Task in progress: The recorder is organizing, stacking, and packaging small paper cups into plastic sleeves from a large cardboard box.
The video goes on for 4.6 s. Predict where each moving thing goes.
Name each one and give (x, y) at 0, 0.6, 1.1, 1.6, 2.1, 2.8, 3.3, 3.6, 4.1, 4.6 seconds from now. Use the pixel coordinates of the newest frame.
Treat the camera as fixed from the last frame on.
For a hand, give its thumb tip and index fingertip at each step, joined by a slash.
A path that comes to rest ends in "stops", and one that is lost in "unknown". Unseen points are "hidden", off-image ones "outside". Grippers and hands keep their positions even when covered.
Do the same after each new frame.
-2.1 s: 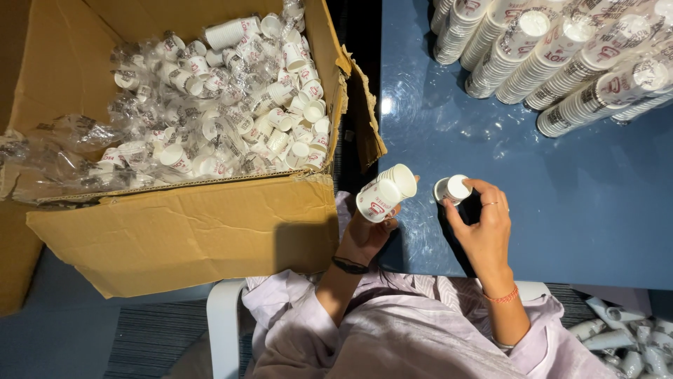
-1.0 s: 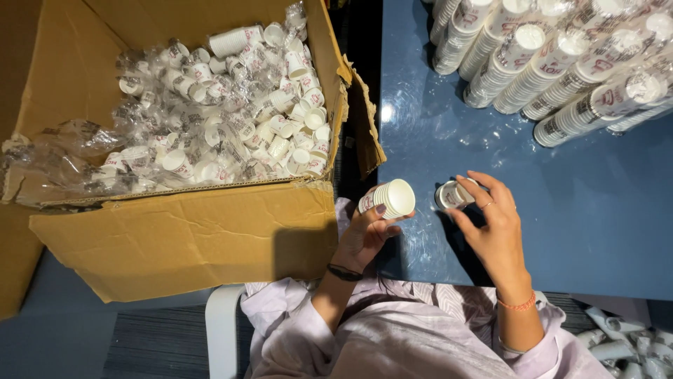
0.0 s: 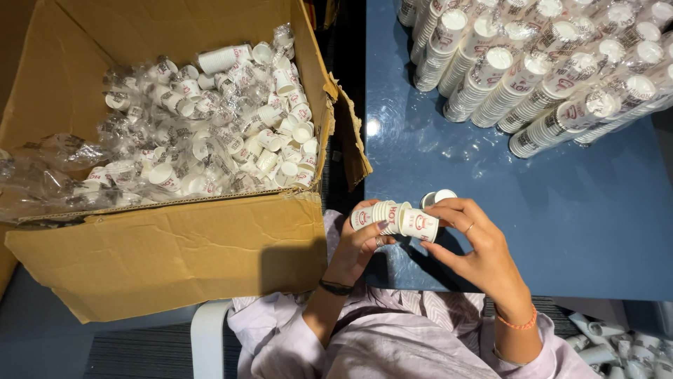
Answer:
short stack of nested paper cups: (375, 218) (377, 211) (387, 220) (388, 227) (379, 218) (386, 221) (381, 224) (383, 225) (389, 233) (383, 227)
white printed paper cup: (420, 224) (459, 197) (446, 199) (446, 199) hidden hidden hidden hidden hidden hidden
white printed paper cup: hidden hidden hidden (418, 231) (454, 191) (444, 197) hidden hidden hidden hidden
white printed paper cup: hidden hidden hidden hidden hidden hidden (456, 205) (443, 198) (444, 197) hidden
left hand: (383, 224)/(382, 204) (376, 215)/(378, 197) (394, 226)/(389, 207) (406, 241)/(395, 214) (390, 227)/(384, 206) (398, 234)/(390, 213) (396, 236)/(386, 213) (396, 239)/(388, 212) (404, 250)/(396, 223) (401, 243)/(390, 215)
right hand: (424, 241)/(427, 210) (442, 209)/(467, 186) (422, 230)/(462, 196) (419, 251)/(417, 215) (452, 208)/(480, 197) (415, 243)/(414, 212) (443, 222)/(473, 196) (435, 216)/(471, 177) (410, 259)/(403, 234) (458, 213)/(481, 186)

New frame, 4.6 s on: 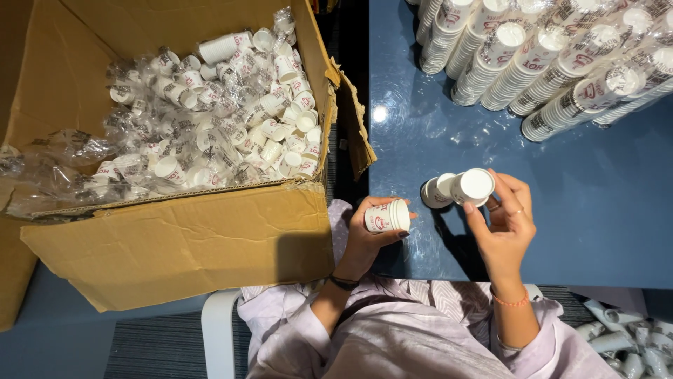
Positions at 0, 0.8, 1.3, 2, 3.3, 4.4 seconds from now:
short stack of nested paper cups: (387, 217) (393, 222) (386, 217) (392, 225) (387, 213) (436, 184)
upside-down stack of paper cups: (439, 191) (439, 191) (439, 191) (439, 191) (439, 191) (420, 191)
white printed paper cup: (473, 186) (446, 182) hidden hidden hidden hidden
white printed paper cup: hidden hidden (466, 188) (439, 185) hidden hidden
left hand: (405, 233)/(395, 204) (408, 239)/(400, 211) (404, 233)/(393, 205) (406, 241)/(399, 211) (403, 235)/(389, 201) (439, 203)/(429, 171)
right hand: (464, 202)/(489, 173) (408, 253)/(405, 216) (454, 207)/(477, 180) (435, 213)/(464, 184) (458, 196)/(539, 138) (442, 206)/(452, 180)

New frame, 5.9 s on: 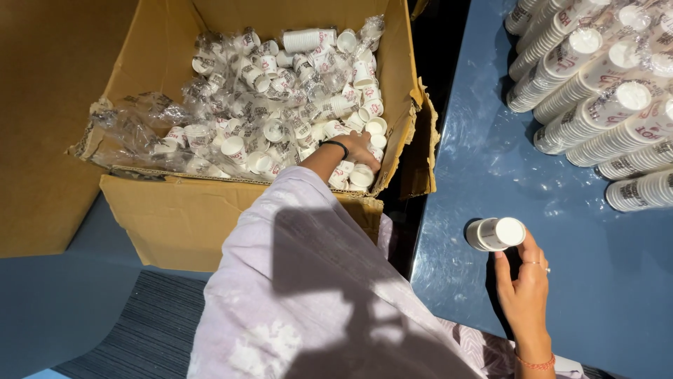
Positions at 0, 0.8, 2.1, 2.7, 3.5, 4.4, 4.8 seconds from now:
left hand: (369, 174)/(363, 142) (362, 156)/(355, 154) (359, 176)/(367, 179) (357, 177)/(350, 188) (355, 176)/(356, 181) (360, 170)/(359, 170) (360, 181)/(354, 189)
right hand: (498, 253)/(520, 228) (492, 256)/(513, 234) (491, 255)/(512, 232) (487, 262)/(508, 237) stops

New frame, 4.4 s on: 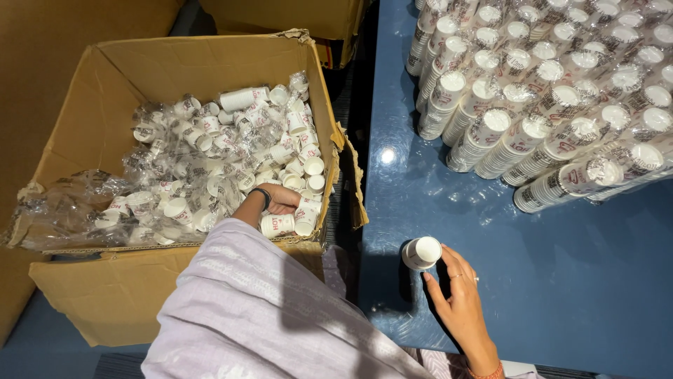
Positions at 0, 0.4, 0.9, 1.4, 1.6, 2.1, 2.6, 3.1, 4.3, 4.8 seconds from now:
handful of paper cups: (288, 222) (286, 222) (282, 216) (283, 184) (292, 183) (338, 230) (354, 271) (343, 263) (356, 271) (350, 265)
white printed paper cup: hidden hidden hidden hidden hidden hidden hidden (376, 318) (432, 252) (432, 252)
left hand: (309, 209)/(309, 209) (308, 219)/(305, 228) (304, 209)/(304, 222) (301, 171)/(309, 176) (306, 159)/(318, 170) (329, 193)/(355, 198) (341, 253)/(367, 242) (329, 245)/(350, 231) (341, 249)/(372, 243) (334, 246)/(360, 238)
right hand: (425, 276)/(438, 249) (426, 278)/(438, 250) (428, 282)/(440, 256) (434, 283)/(443, 253) (444, 284)/(448, 249) (397, 309)/(412, 293) (386, 307)/(383, 287) (394, 325)/(375, 295) (396, 315)/(412, 302) (400, 317)/(408, 312)

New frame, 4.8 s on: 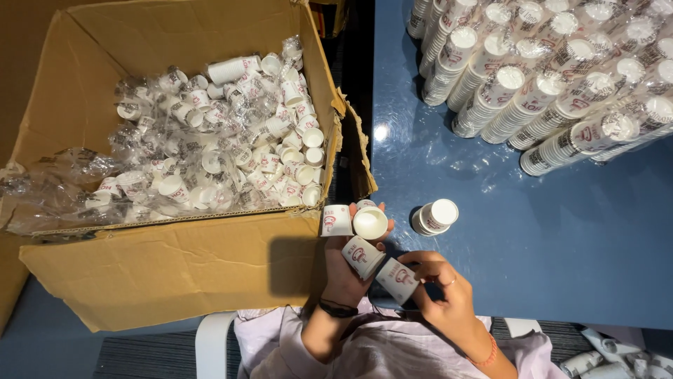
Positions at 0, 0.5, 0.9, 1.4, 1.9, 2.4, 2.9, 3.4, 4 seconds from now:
handful of paper cups: (359, 233) (362, 238) (368, 239) (373, 241) (372, 240) (374, 241) (376, 242) (370, 234) (361, 237)
white printed paper cup: (399, 280) (505, 249) (497, 221) (473, 202) (442, 211) (439, 216) (454, 215) stops
white printed paper cup: hidden hidden hidden hidden hidden hidden hidden (396, 278) (545, 225)
left hand: (342, 214)/(368, 205) (347, 216)/(374, 211) (352, 220)/(379, 212) (358, 222)/(383, 214) (358, 219)/(388, 214) (360, 219)/(389, 217) (364, 219)/(401, 221) (357, 215)/(384, 213) (344, 219)/(366, 209)
right hand: (411, 280)/(419, 274) (498, 253)/(529, 219) (493, 213)/(520, 188) (438, 210)/(460, 186) (419, 241)/(420, 195) (422, 241)/(424, 200) (393, 295)/(395, 265) (417, 282)/(399, 266) (543, 250)/(604, 197)

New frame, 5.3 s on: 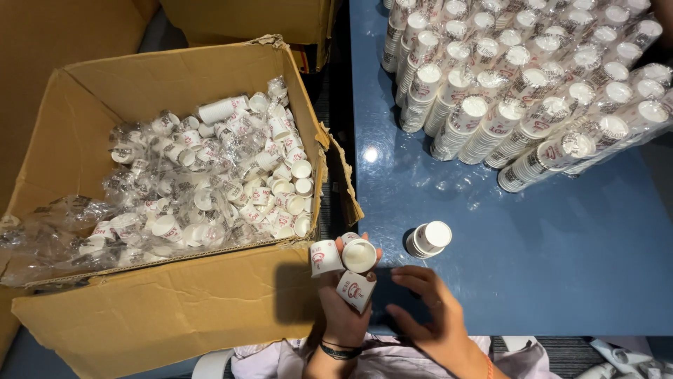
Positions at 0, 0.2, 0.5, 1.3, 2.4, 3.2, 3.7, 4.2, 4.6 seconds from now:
handful of paper cups: (348, 265) (353, 264) (346, 256) (357, 256) (390, 270) (382, 267) (408, 288) (398, 268) (405, 283)
white printed paper cup: (355, 291) (363, 296) (372, 301) (443, 235) (433, 231) hidden hidden hidden hidden
white printed paper cup: hidden hidden hidden (342, 255) (465, 243) (437, 231) (437, 231) hidden hidden
white printed paper cup: hidden hidden hidden hidden hidden hidden (424, 273) (445, 229) (436, 228)
left hand: (330, 252)/(349, 239) (339, 259)/(359, 243) (330, 251)/(356, 238) (336, 254)/(361, 240) (377, 271)/(386, 267) (357, 258)/(382, 235) (401, 291)/(406, 259) (392, 286)/(403, 261) (417, 311)/(408, 258)
right hand: (396, 300)/(405, 278) (370, 321)/(383, 278) (374, 328)/(387, 296) (427, 249)/(451, 216) (452, 263)/(486, 236) (443, 254)/(463, 232) (428, 293)/(435, 269) (448, 242)/(457, 231) (419, 298)/(444, 251)

